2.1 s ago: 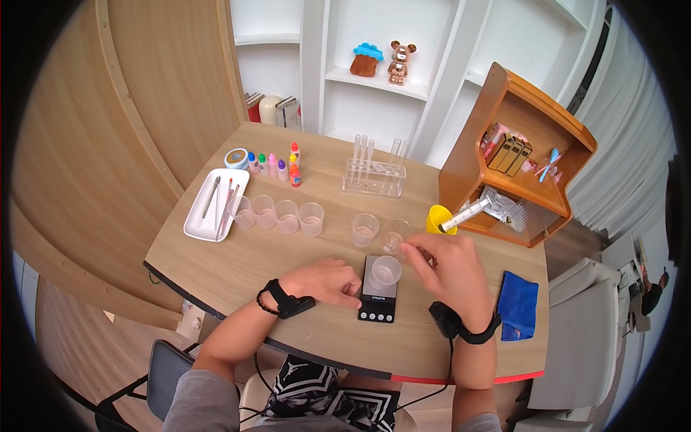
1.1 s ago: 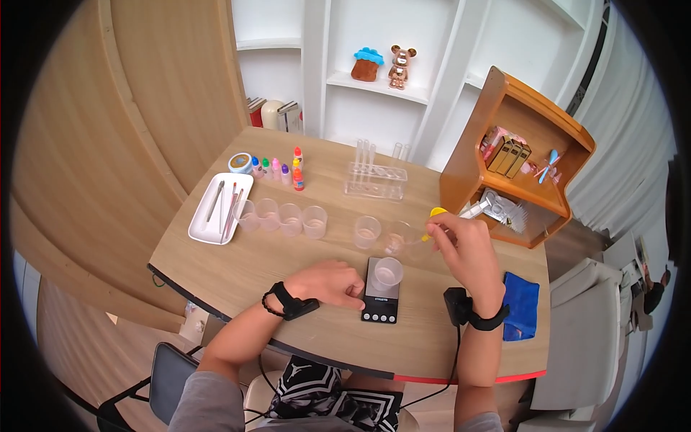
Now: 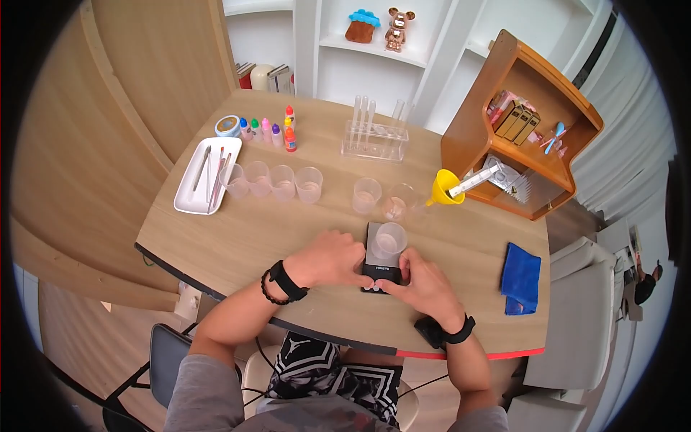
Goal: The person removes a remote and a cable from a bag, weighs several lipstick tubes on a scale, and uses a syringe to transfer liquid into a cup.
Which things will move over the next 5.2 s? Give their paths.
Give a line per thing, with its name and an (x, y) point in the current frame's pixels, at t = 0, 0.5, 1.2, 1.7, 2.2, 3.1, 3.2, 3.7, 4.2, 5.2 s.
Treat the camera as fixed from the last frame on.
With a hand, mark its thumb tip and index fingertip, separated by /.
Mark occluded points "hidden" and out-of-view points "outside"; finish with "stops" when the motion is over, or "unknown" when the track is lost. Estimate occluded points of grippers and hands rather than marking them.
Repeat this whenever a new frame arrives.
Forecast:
clear plastic cup: (390, 240) (390, 240) (390, 240) (390, 240) (390, 240) (388, 243) (376, 236) (337, 193) hidden hidden
clear plastic cup: (366, 195) (366, 195) (366, 195) (366, 195) (366, 195) (366, 195) (366, 195) (366, 195) (366, 196) (375, 212)
left hand: (366, 283)/(344, 270) (364, 281)/(342, 270) (363, 280)/(342, 270) (362, 279)/(342, 270) (364, 278)/(343, 268) (388, 257)/(402, 226) (377, 250)/(390, 219) (336, 203)/(345, 175) (359, 206)/(368, 173) (375, 225)/(386, 194)
right hand: (381, 285)/(406, 270) (383, 288)/(407, 265) (388, 289)/(407, 267) (394, 289)/(407, 268) (394, 289)/(407, 269) (397, 279)/(408, 270) stops

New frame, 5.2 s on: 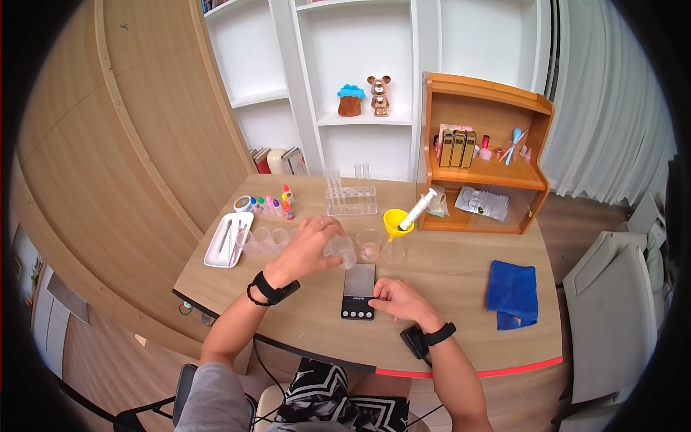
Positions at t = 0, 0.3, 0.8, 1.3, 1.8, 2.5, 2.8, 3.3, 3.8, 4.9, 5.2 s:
clear plastic cup: (341, 252) (353, 270) (356, 272) stops
clear plastic dropper: (381, 246) (381, 246) (381, 246) (381, 246) (373, 240) (361, 252) stops
left hand: (339, 260)/(342, 236) (350, 278)/(354, 253) (345, 283)/(350, 258) (343, 280)/(356, 261) stops
right hand: (370, 303)/(379, 299) (371, 303)/(379, 300) (371, 300)/(381, 301) (385, 269)/(391, 260) (363, 235)/(363, 234) (355, 247)/(356, 246) stops

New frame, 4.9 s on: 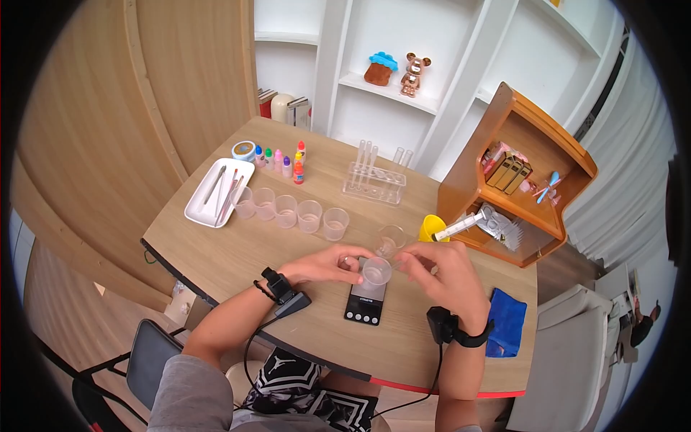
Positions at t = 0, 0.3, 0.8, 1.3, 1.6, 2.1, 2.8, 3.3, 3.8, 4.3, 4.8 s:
clear plastic dropper: (393, 254) (393, 254) (391, 253) (391, 257) (392, 258) (389, 261) (407, 246) (412, 245) (405, 247) stops
left hand: (363, 283)/(378, 263) (366, 281)/(380, 264) (365, 281)/(380, 264) (366, 281)/(380, 264) (366, 281)/(380, 264) (365, 282)/(379, 265) (357, 279)/(349, 266) (349, 310)/(333, 300) (349, 315)/(332, 300) (349, 312)/(332, 300) (351, 302)/(331, 297)
right hand: (406, 259)/(404, 256) (406, 259)/(403, 256) (406, 261)/(402, 258) (405, 264)/(403, 262) (406, 262)/(404, 260) (405, 266)/(403, 263) (427, 242)/(424, 237) (431, 258)/(429, 244) (379, 312)/(391, 310) (359, 315)/(388, 301) (364, 317)/(388, 302)

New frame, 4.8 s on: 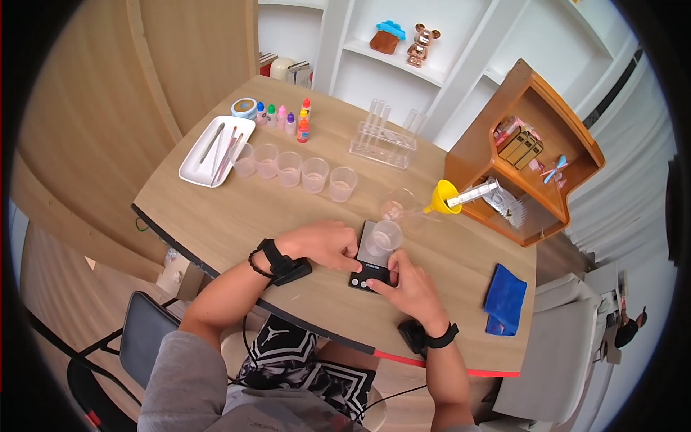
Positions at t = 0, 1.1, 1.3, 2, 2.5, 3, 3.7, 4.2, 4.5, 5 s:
clear plastic cup: (384, 238) (384, 238) (384, 238) (384, 238) (377, 218) (372, 195) stops
left hand: (357, 268)/(335, 262) (358, 267)/(335, 265) (357, 267)/(334, 265) (380, 247)/(386, 214) (378, 235)/(392, 200) (369, 208)/(384, 180) (376, 225)/(376, 222) (362, 246)/(356, 251) (359, 243)/(353, 249) (359, 241)/(354, 247)
right hand: (370, 285)/(395, 270) (380, 288)/(396, 276) (380, 287)/(396, 275) (385, 280)/(402, 280) (387, 281)/(397, 281) (386, 279)/(395, 277) (388, 280)/(395, 279) (389, 280)/(396, 280) (388, 279)/(394, 279) (422, 255)/(428, 248)

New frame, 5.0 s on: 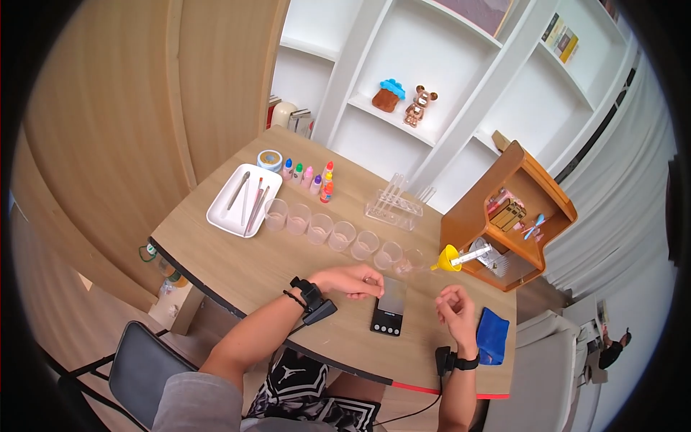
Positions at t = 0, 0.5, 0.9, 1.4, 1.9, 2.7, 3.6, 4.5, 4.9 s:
clear plastic dropper: (423, 270) (426, 270) (429, 271) (440, 270) (439, 269) (438, 269) (434, 265) (449, 262) (447, 270)
right hand: (433, 303)/(437, 298) (435, 280)/(434, 273) (442, 279)/(439, 273) (466, 281)/(461, 275) (470, 276)/(464, 271) (458, 277)/(455, 272) (465, 262)/(461, 258) (486, 261)/(486, 257) (483, 268)/(484, 263)

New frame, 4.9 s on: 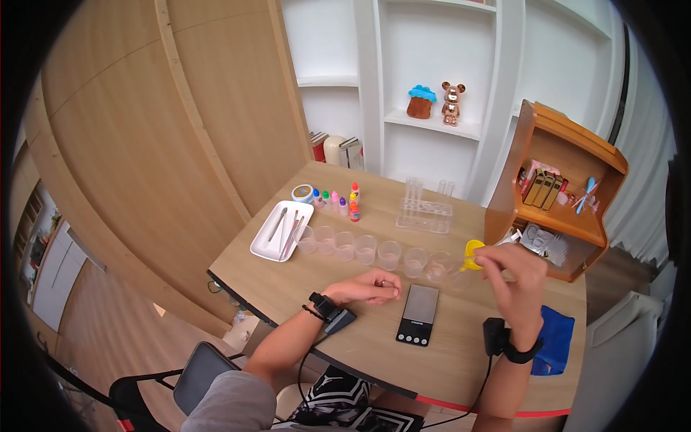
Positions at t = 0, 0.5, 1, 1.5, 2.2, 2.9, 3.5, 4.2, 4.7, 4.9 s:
clear plastic dropper: (460, 269) (413, 291) (339, 259) (272, 241) hidden hidden hidden hidden hidden hidden
white plastic syringe: (506, 240) (506, 240) (506, 240) (506, 240) (506, 240) (500, 246) (378, 169) (266, 240) (285, 229) hidden
left hand: (399, 295)/(394, 300) (413, 299)/(416, 287) (337, 255)/(340, 254) (260, 238)/(259, 231) (305, 243)/(304, 228) (510, 251)/(512, 230) (376, 166)/(369, 156) (264, 245)/(257, 237) (285, 241)/(277, 224) (301, 248)/(299, 225)
right hand: (482, 260)/(483, 254) (428, 300)/(428, 292) (487, 270)/(488, 264) (555, 234)/(551, 237) (559, 240)/(555, 243) (571, 245)/(565, 247) (580, 246)/(574, 249) (551, 243)/(547, 247) (517, 275)/(510, 280) (493, 298)/(487, 303)

